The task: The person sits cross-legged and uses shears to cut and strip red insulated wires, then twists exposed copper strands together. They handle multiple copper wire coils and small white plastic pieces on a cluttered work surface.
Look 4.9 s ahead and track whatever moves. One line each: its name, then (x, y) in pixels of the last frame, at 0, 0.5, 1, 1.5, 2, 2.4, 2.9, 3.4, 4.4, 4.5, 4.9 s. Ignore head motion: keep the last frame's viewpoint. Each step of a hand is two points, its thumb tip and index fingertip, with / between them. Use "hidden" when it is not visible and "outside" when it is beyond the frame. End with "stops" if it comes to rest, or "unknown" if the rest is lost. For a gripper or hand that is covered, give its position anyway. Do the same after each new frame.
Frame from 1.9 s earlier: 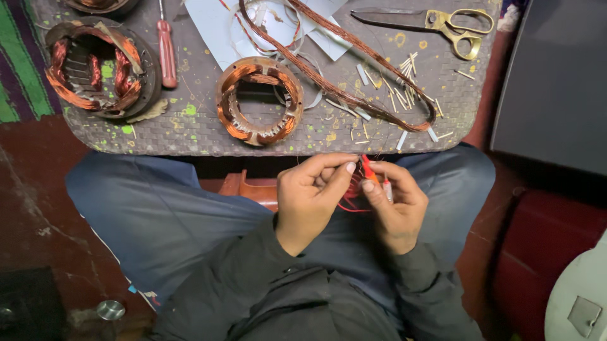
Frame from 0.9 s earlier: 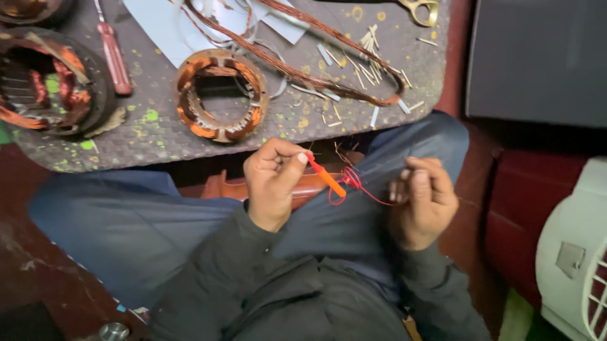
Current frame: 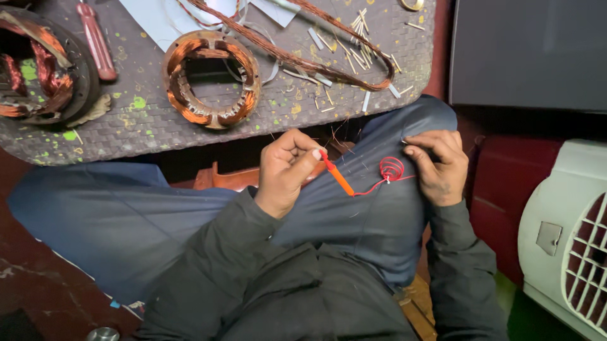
orange tester probe with coiled red lead: (341, 179) (344, 180) (345, 180) (346, 189) (346, 198) (341, 193) (342, 187) (337, 187) (339, 193) stops
left hand: (319, 153)/(317, 156) (321, 153)/(320, 156) (323, 154)/(322, 156) (328, 158)/(330, 158) (344, 169)/(351, 166) (337, 162)/(342, 160) (329, 154)/(333, 153) (318, 149)/(323, 148) (321, 154)/(328, 155) stops
right hand: (406, 148)/(411, 140) (402, 149)/(407, 138) (401, 148)/(402, 141) (399, 149)/(392, 150) (372, 148)/(366, 148) (368, 150)/(361, 153) (384, 140)/(375, 140) (364, 157)/(362, 145) (370, 142)/(362, 133) (372, 142)/(364, 133) (384, 144)/(374, 137)

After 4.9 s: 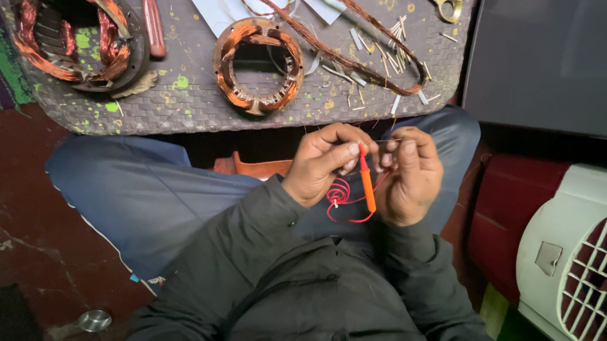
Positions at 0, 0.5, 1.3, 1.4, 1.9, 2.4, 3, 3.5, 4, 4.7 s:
orange tester probe with coiled red lead: (367, 187) (368, 170) (371, 165) (371, 167) (382, 178) (381, 181) (377, 181) stops
left hand: (354, 148)/(361, 148) (362, 152)/(360, 149) (365, 153)/(371, 150) (366, 157)/(373, 151) (369, 189)/(375, 177) (366, 198)/(376, 187) (367, 191)/(373, 181) stops
right hand: (413, 144)/(404, 137) (386, 184)/(377, 179) (372, 176)/(371, 170) (373, 178)/(373, 171) (374, 194)/(380, 190) (368, 200)/(373, 193) stops

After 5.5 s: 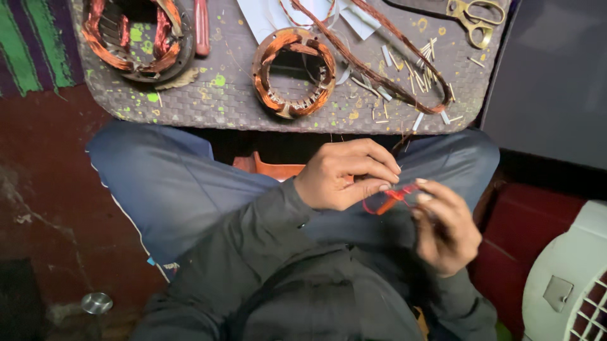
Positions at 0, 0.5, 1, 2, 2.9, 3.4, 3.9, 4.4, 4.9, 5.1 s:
orange tester probe with coiled red lead: (391, 200) (425, 189) (438, 207) (473, 254) (494, 291) (495, 302) (523, 219) (471, 152) (475, 163) (553, 250)
long loop of copper wire: (372, 47) (372, 47) (372, 47) (365, 17) (489, 76) (493, 199) hidden hidden hidden hidden
left hand: (386, 186)/(393, 179) (387, 193)/(393, 187) (396, 213)/(396, 170) outside (550, 36)/(545, 36) unknown
right hand: (419, 204)/(427, 198) outside unknown

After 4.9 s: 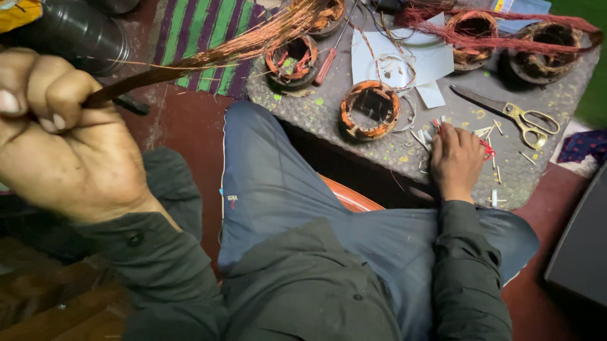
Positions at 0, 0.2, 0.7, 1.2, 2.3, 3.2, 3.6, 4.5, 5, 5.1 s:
long loop of copper wire: (161, 33) (163, 36) (236, 59) (276, 63) (334, 96) (340, 125) (296, 124) (337, 155) (354, 157) (369, 134)
left hand: outside/(23, 74) outside/(22, 77) (13, 77)/(46, 87) (41, 75)/(72, 84) (100, 84)/(134, 99) (178, 86)/(209, 95) (62, 78)/(99, 100) (206, 106)/(233, 109) (237, 108)/(286, 100) (249, 121)/(306, 95)
right hand: (436, 137)/(444, 125) (448, 119)/(454, 108) (366, 126)/(375, 99) (485, 129)/(487, 120) (405, 168)/(431, 157) (505, 160)/(501, 150) (568, 117)/(551, 121) (390, 191)/(439, 138) (426, 158)/(420, 144) (446, 143)/(435, 134)

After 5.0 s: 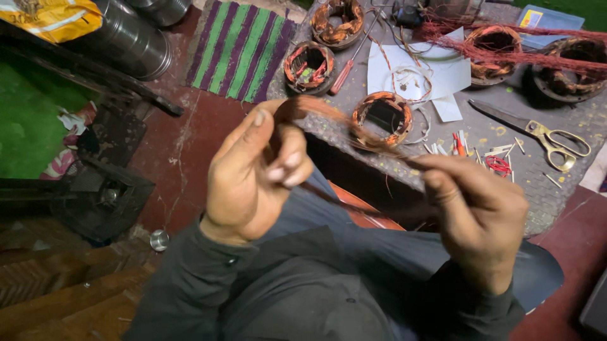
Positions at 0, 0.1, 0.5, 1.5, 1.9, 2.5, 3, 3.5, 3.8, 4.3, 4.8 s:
long loop of copper wire: (360, 166) (377, 145) (415, 128) (383, 159) (379, 154) (385, 112) (446, 109) (441, 118) (448, 107) (443, 99) (435, 100)
left hand: (255, 111)/(299, 107) (263, 123)/(318, 104) (388, 215)/(414, 179) (383, 177)/(400, 140) (364, 170)/(390, 147) (352, 128)/(329, 90) (435, 116)/(443, 97) (439, 102)/(457, 102) (442, 98)/(458, 99) (442, 93)/(452, 94) (439, 96)/(447, 96)
right hand: (431, 172)/(428, 158) (452, 159)/(444, 150) (466, 135)/(445, 132) (398, 134)/(387, 136) (406, 131)/(393, 137) (433, 136)/(423, 128) (444, 124)/(461, 114) (448, 141)/(437, 136) (452, 142)/(445, 140) (450, 133)/(442, 133) (455, 127)/(447, 130)

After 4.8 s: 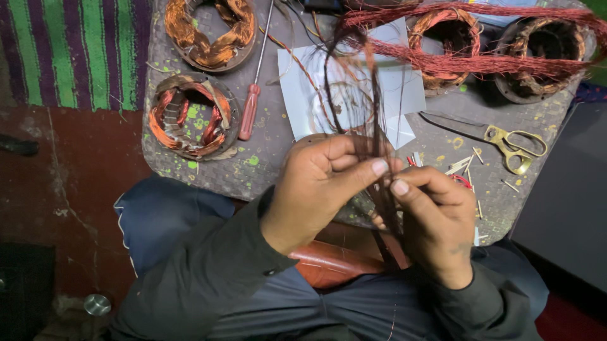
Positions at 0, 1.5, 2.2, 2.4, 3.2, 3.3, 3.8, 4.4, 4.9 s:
long loop of copper wire: (372, 152) (354, 146) (355, 144) (354, 143) (354, 139) stops
left hand: (376, 168)/(387, 155) (376, 165)/(378, 149) (371, 156)/(374, 151) (370, 154)/(372, 148) (371, 148)/(370, 139) (371, 148)/(369, 139) (370, 149)/(371, 140) (368, 147)/(372, 136) (368, 145)/(372, 134)
right hand: (403, 187)/(393, 187) (406, 173)/(396, 173) (401, 173)/(396, 168) (397, 173)/(391, 168) (395, 176)/(387, 175) (395, 175)/(385, 174) (389, 174)/(383, 173) (401, 172)/(396, 163) (386, 173)/(378, 169)

